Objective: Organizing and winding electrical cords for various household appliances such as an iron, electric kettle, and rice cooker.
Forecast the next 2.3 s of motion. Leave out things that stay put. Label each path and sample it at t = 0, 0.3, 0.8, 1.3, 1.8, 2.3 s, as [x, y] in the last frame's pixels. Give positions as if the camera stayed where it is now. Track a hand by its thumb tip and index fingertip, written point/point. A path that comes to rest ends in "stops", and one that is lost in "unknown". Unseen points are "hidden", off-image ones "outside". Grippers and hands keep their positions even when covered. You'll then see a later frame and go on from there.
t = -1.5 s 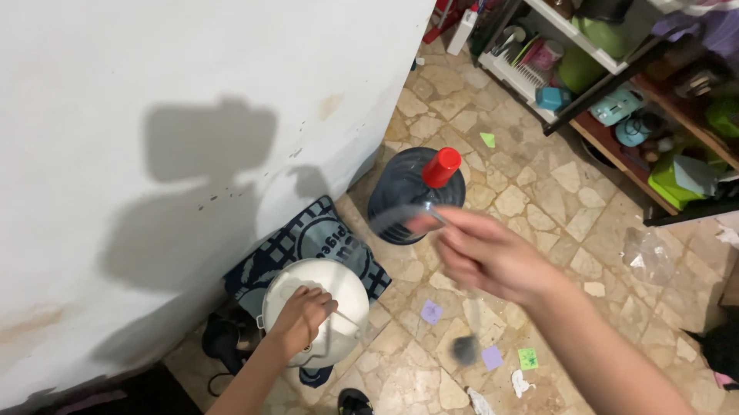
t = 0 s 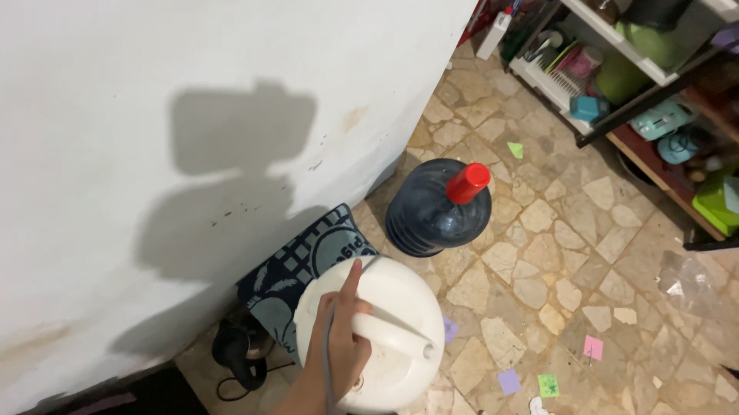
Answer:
white rice cooker: [372, 334] [339, 305] [323, 291] [321, 301] [321, 295] [331, 289]
gray power cord: [328, 329] [325, 305] [304, 303] [298, 305] [393, 269] [393, 269]
left hand: [348, 337]/[357, 270] [333, 304]/[351, 266] [324, 288]/[326, 274] [323, 309]/[320, 288] [313, 314]/[310, 292] [324, 321]/[316, 291]
right hand: [346, 357]/[349, 335] [334, 360]/[335, 350] [358, 328]/[354, 321] [366, 332]/[362, 328] [376, 342]/[375, 335] [387, 336]/[388, 329]

